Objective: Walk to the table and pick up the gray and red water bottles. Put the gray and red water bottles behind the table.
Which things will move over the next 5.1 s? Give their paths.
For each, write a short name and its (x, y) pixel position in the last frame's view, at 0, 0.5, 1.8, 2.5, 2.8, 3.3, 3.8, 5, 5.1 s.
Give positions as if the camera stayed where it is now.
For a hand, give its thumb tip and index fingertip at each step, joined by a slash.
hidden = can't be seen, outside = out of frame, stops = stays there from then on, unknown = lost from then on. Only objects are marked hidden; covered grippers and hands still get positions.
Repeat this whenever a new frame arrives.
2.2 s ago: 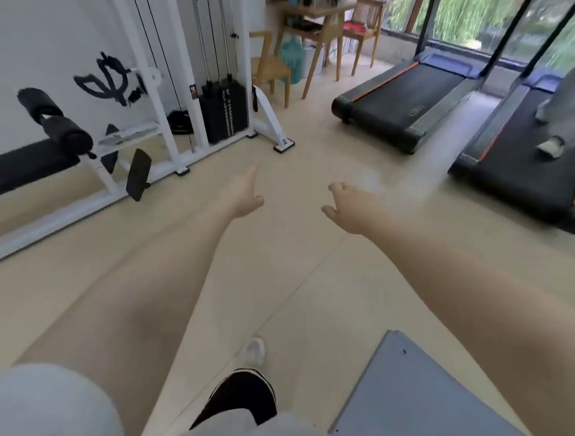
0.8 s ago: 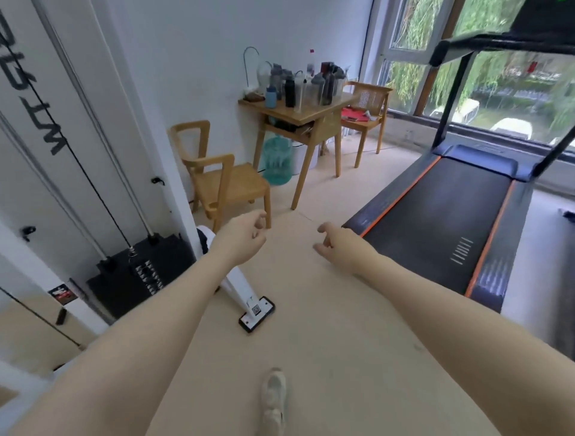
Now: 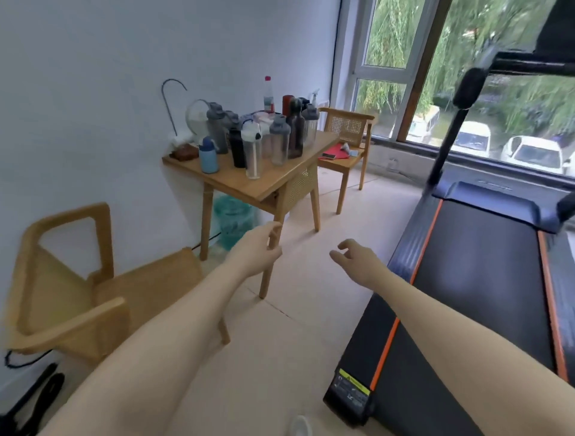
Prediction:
smoky gray DODGE bottle: (295, 129) (295, 129) (292, 127) (291, 66) (265, 50) (197, 78) (181, 103) (187, 135) (187, 135)
red thermos: (287, 104) (287, 104) (288, 118) (291, 55) (269, 43) (208, 67) (203, 110) (202, 131) (202, 129)
left hand: (283, 243)/(283, 221) (285, 134)/(286, 123) (300, 107)/(288, 97) (292, 45)/(281, 34) (266, 23)/(256, 10) (203, 54)/(185, 34) (185, 83)/(163, 69) (192, 134)/(176, 127) (192, 133)/(175, 126)
right hand: (330, 247)/(338, 244) (303, 147)/(306, 150) (286, 105)/(282, 96) (292, 40)/(295, 26) (270, 20)/(270, 6) (202, 42)/(200, 30) (194, 96)/(191, 85) (200, 123)/(188, 109) (199, 124)/(187, 106)

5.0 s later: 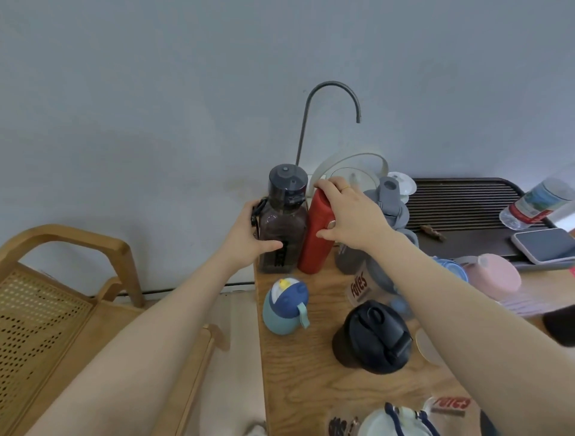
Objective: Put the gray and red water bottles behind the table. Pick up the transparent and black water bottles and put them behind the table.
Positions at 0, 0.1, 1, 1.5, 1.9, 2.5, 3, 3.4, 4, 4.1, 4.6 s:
smoky gray DODGE bottle: (282, 222) (282, 221) (288, 234) stops
red thermos: (316, 234) (317, 234) (332, 223) stops
small blue bottle: (285, 307) (285, 307) (285, 307) (294, 326) (320, 373) stops
left hand: (281, 242)/(266, 201) (284, 240)/(265, 200) (287, 242)/(241, 204) (315, 340)/(300, 294) (330, 400)/(328, 333) outside outside outside outside outside outside
right hand: (317, 228)/(315, 176) (311, 231)/(316, 172) (372, 207)/(402, 165) (372, 278)/(366, 270) (413, 319)/(401, 308) outside outside outside outside outside outside

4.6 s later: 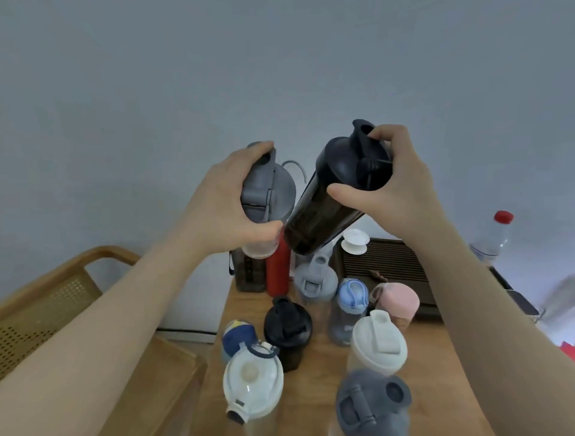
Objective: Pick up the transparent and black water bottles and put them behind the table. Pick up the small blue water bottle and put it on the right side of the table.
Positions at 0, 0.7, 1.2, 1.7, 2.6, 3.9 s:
clear shaker with gray lid: (266, 202) (235, 278) (237, 274) (236, 275) (238, 275) (235, 263)
tall black shaker: (336, 191) (274, 285) (275, 292) (272, 283) (270, 287) (274, 273)
small blue bottle: (238, 340) (238, 340) (238, 340) (238, 340) (238, 340) (241, 273)
left hand: (280, 225)/(274, 144) (240, 282)/(240, 239) (240, 280)/(241, 239) (237, 288)/(237, 236) (235, 288)/(239, 234) (226, 262)/(237, 249)
right hand: (330, 186)/(362, 139) (246, 273)/(271, 245) (256, 290)/(274, 248) (257, 265)/(286, 236) (265, 287)/(261, 247) (247, 279)/(255, 253)

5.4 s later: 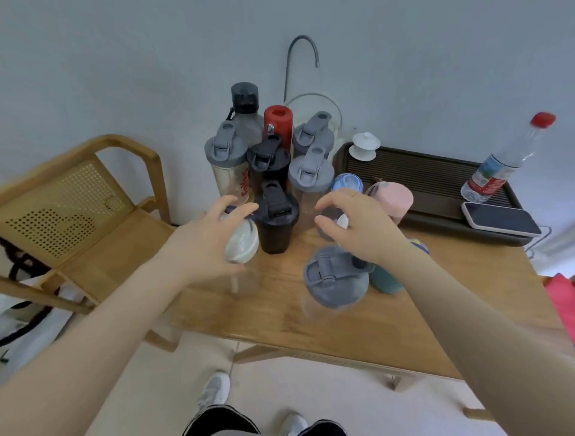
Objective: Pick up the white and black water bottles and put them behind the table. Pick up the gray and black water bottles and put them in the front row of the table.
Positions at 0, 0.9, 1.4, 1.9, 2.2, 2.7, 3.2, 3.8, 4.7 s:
red thermos: (278, 124) (278, 124) (278, 124) (278, 124) (278, 124) (278, 123) (289, 130) (277, 115) (278, 124)
clear shaker with gray lid: (229, 162) (229, 162) (229, 162) (238, 153) (236, 153) (227, 147) stops
clear bottle with white lid and navy loop: (239, 252) (222, 193) (217, 192) stops
clear shaker with gray lid: (334, 282) (334, 282) (334, 282) (334, 282) (334, 282) (334, 282) (334, 282) (334, 282) (287, 272)
left hand: (251, 264)/(257, 203) (229, 196)/(226, 147) (206, 145)/(210, 132) (233, 156)/(232, 123) (231, 156)/(236, 124) (259, 120)/(266, 96) (290, 142)/(289, 103) (292, 140)/(299, 107) (282, 309)/(297, 239)
right hand: (316, 216)/(315, 209) (250, 210)/(282, 191) (251, 209)/(301, 201) (249, 160)/(274, 134) (254, 162)/(274, 134) (310, 125)/(329, 125) (299, 123)/(315, 123) (309, 125)/(329, 119) (272, 292)/(284, 227)

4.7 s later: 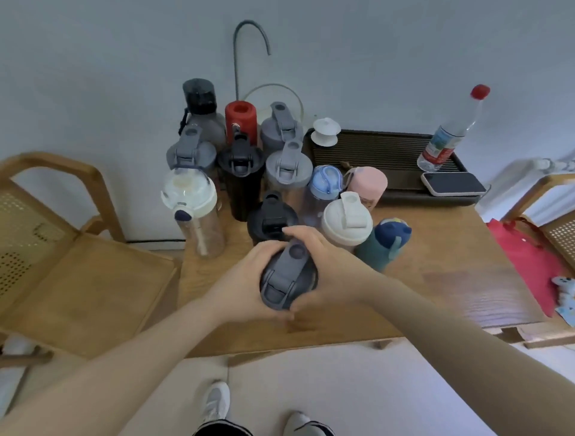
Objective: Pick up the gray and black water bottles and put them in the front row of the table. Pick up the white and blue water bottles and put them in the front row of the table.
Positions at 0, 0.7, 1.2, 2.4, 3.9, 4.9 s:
small blue bottle: (385, 244) (385, 244) (385, 244) (385, 244) (393, 242) (378, 233)
short black shaker: (271, 221) (285, 246) (307, 261) (284, 259) (304, 234) (291, 214)
clear shaker with gray lid: (288, 277) (248, 256) (256, 218) (244, 208) stops
left hand: (299, 319)/(299, 244) (266, 283)/(247, 225) (272, 243)/(234, 180) (214, 211)/(212, 165) (306, 257)/(309, 200) (336, 259)/(349, 205)
right hand: (286, 304)/(282, 234) (271, 244)/(274, 219) (290, 234)/(299, 204) (246, 184)/(277, 156) (380, 244)/(385, 201) (368, 237)/(370, 205)

